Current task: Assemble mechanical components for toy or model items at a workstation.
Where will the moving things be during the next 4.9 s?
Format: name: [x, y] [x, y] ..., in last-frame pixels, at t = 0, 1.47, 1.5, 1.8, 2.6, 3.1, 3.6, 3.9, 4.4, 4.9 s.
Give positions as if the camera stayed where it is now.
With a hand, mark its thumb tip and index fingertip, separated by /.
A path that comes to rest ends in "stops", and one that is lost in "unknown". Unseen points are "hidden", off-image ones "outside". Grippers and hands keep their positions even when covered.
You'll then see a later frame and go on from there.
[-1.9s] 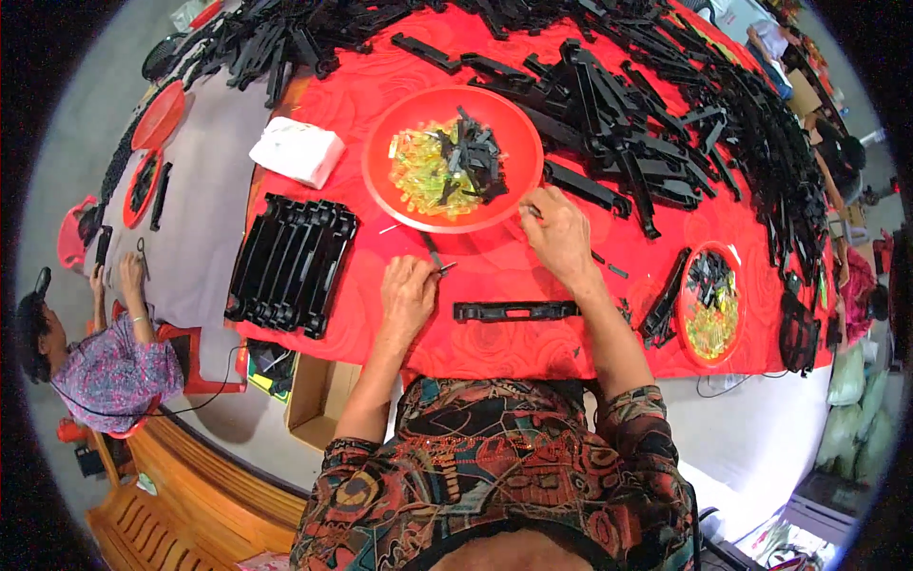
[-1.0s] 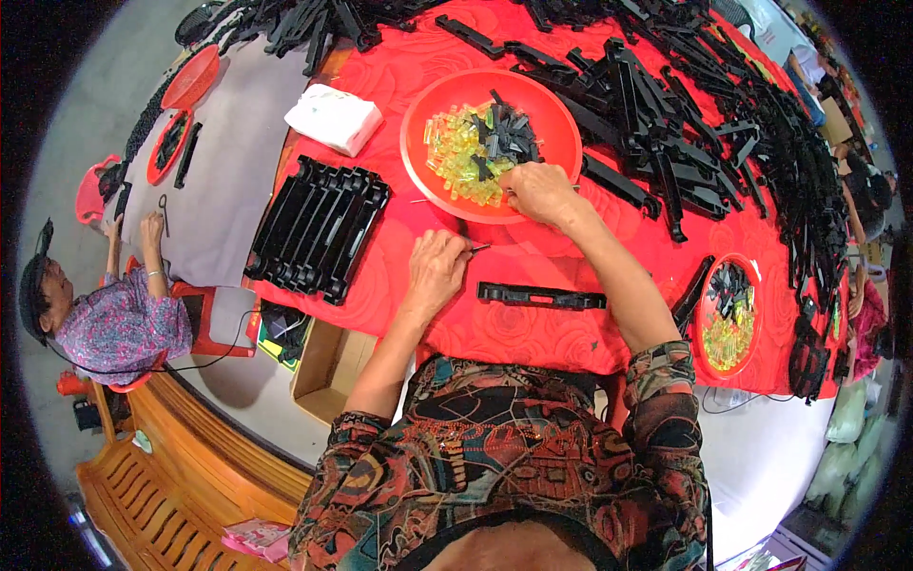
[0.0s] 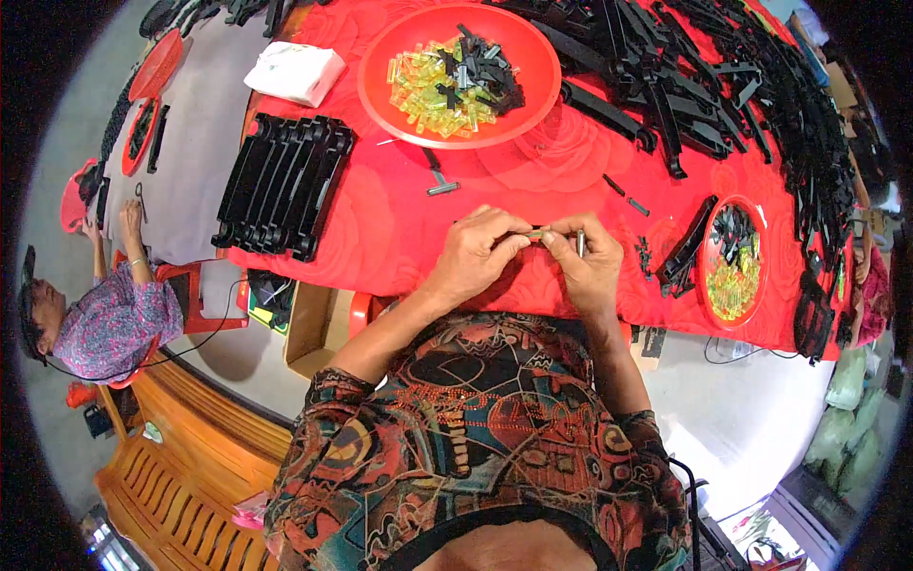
thin metal hand tool: [581, 244] [558, 244] [559, 244] [557, 245] [539, 253] [543, 257] [591, 241] [582, 239] [566, 239] [555, 238]
left hand: [521, 244]/[524, 229] [505, 246]/[509, 232] stops
right hand: [547, 236]/[551, 235] [543, 233]/[549, 232] [543, 232]/[549, 232] [543, 234]/[548, 233] [534, 253]/[536, 242] [534, 252]/[534, 243] [612, 226]/[607, 216] [565, 232]/[564, 230] [560, 237]/[559, 222] [549, 234]/[551, 231]

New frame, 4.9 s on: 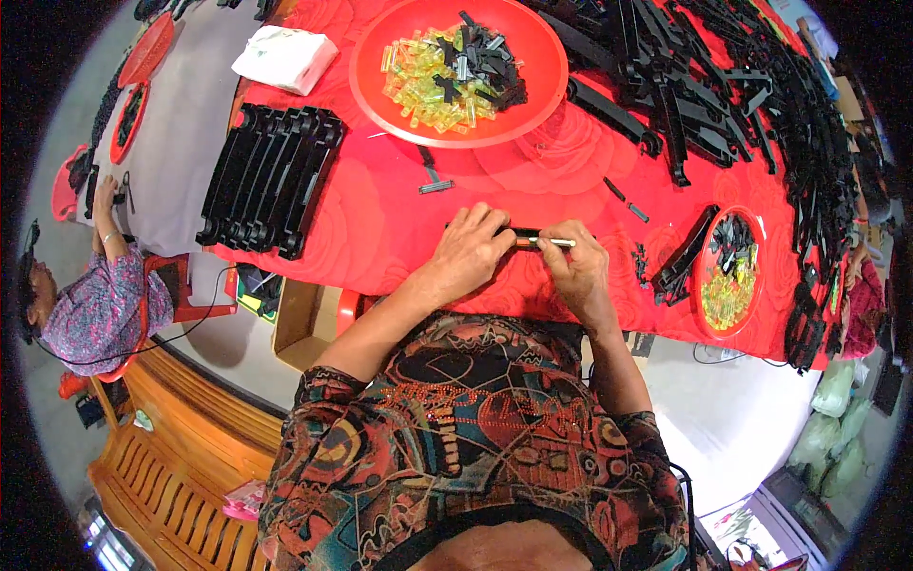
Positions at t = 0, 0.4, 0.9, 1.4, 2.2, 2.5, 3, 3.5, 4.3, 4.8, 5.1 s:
thin metal hand tool: [551, 243] [544, 240] [542, 240] [591, 260] [562, 270] [557, 270] [564, 241] [563, 242] [560, 239] [576, 241] [561, 239]
small black cover strip: [437, 186] [437, 186] [437, 186] [436, 186] [524, 263] [521, 272] [515, 244] stops
left hand: [503, 248]/[506, 240] [503, 247]/[509, 239] [505, 250]/[511, 236] [430, 193]/[424, 183] [509, 268]/[501, 259] [513, 278]/[503, 269] [480, 250]/[485, 236] [485, 252]/[484, 243] [483, 253]/[487, 242] stops
right hand: [544, 239]/[547, 236] [534, 240]/[536, 235] [528, 238]/[533, 234] [601, 241]/[579, 249] [535, 274]/[544, 261] [533, 274]/[542, 268] [541, 239]/[553, 246] [543, 235]/[560, 254] [540, 237]/[557, 252] [555, 237]/[568, 252] [543, 236]/[560, 252]

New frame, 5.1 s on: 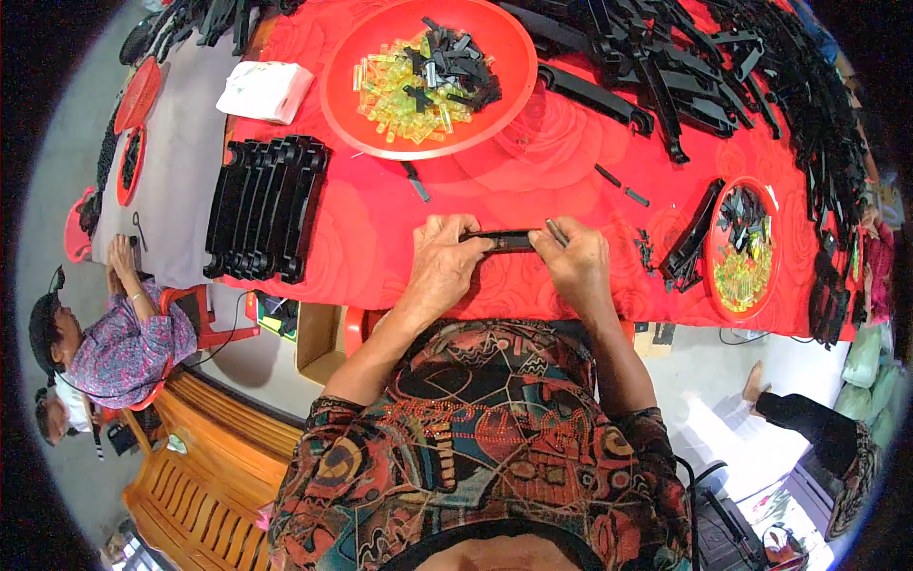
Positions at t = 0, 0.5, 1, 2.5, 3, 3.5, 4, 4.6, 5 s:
long black plastic housing: [508, 241] [503, 241] [515, 239] [531, 239] [528, 241] [532, 240] [535, 234] [527, 226] [322, 216]
thin metal hand tool: [558, 234] [543, 230] [536, 232] [581, 237] [569, 238] [565, 239] [571, 230] [622, 233] [606, 253]
left hand: [477, 256]/[490, 244] [478, 256]/[480, 245] [497, 240]/[494, 223] [506, 244]/[493, 229] [506, 244]/[491, 230] [519, 240]/[494, 227] [527, 235]/[505, 218] [523, 243]/[522, 223] [329, 238]/[302, 226]
right hand: [538, 233]/[559, 248] [528, 235]/[546, 239] [522, 239]/[540, 235] [576, 232]/[574, 232] [557, 236]/[562, 233] [551, 238]/[557, 236] [558, 228]/[565, 231] [619, 227]/[623, 228] [605, 245]/[608, 247]

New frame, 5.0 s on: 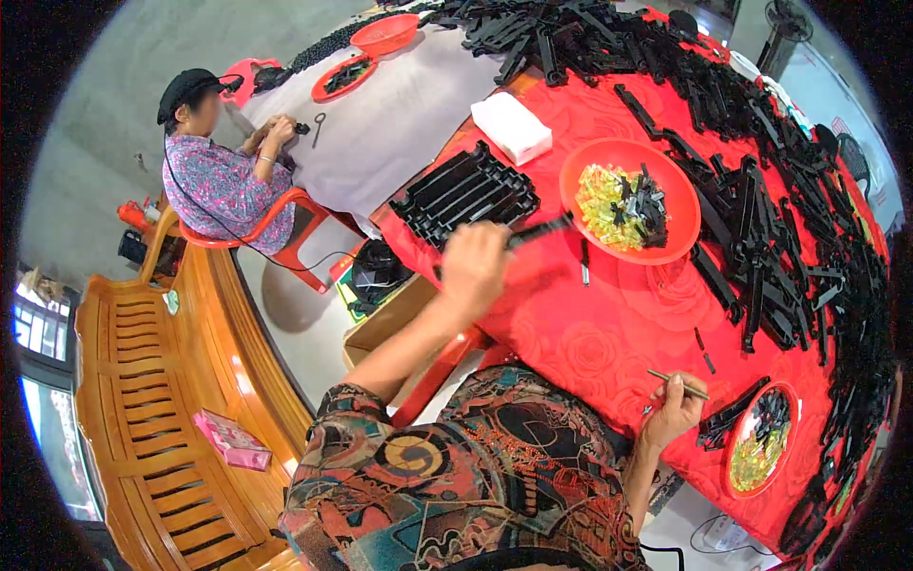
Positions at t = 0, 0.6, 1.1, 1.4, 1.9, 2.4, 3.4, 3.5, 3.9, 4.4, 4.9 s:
long black plastic housing: [511, 243] [415, 181] [451, 175] [435, 177] stops
long black plastic housing: [716, 281] [716, 281] [716, 281] [714, 279] [722, 310] [638, 340] stops
thin metal hand tool: [678, 384] [642, 375] [700, 367] [719, 291] hidden hidden [696, 338] [698, 338] [694, 337] [695, 331] [648, 367]
left hand: [511, 259]/[507, 235] [435, 194]/[427, 177] [468, 192]/[462, 178] [577, 302]/[578, 297] [583, 322]/[585, 313] [601, 336]/[615, 316] [586, 230]/[586, 224] [584, 193]/[585, 190] [593, 173]/[591, 165] [599, 162]/[589, 158] [626, 329]/[621, 327]
right hand: [680, 377]/[681, 380] [638, 369]/[643, 374] [697, 356]/[688, 357] [719, 294]/[730, 286] [741, 329]/[744, 328] [677, 336]/[688, 326] [698, 344]/[705, 343] [697, 343]/[705, 341] [694, 342]/[701, 340] [695, 338]/[702, 335] [639, 361]/[647, 352]

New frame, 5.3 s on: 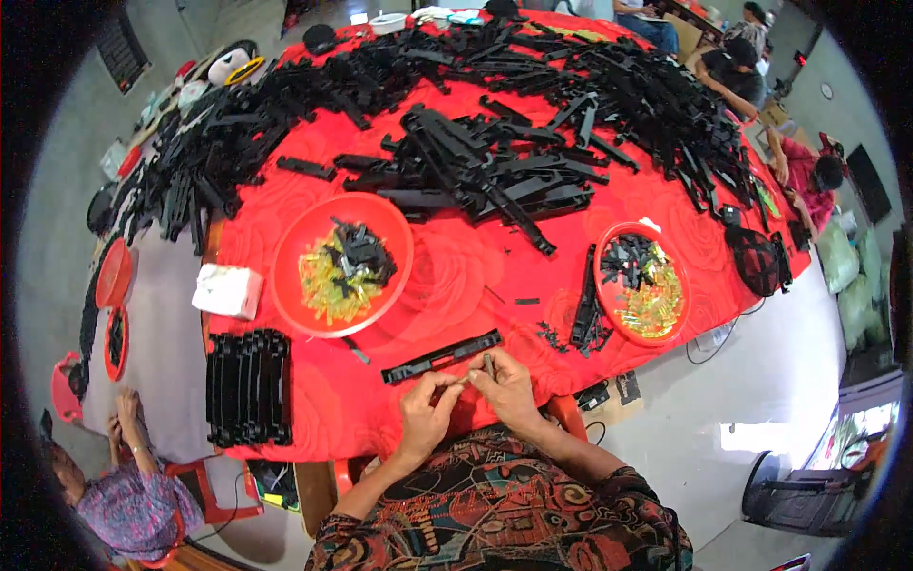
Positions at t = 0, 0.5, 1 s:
thin metal hand tool: [489, 367] [524, 359] [508, 365]
small yellow vial: [462, 380] [492, 368] [478, 374]
left hand: [457, 387]/[451, 380] [493, 372]/[492, 364] [464, 384]/[467, 369]
right hand: [472, 372]/[474, 369] [504, 362]/[508, 361] [488, 367]/[494, 365]

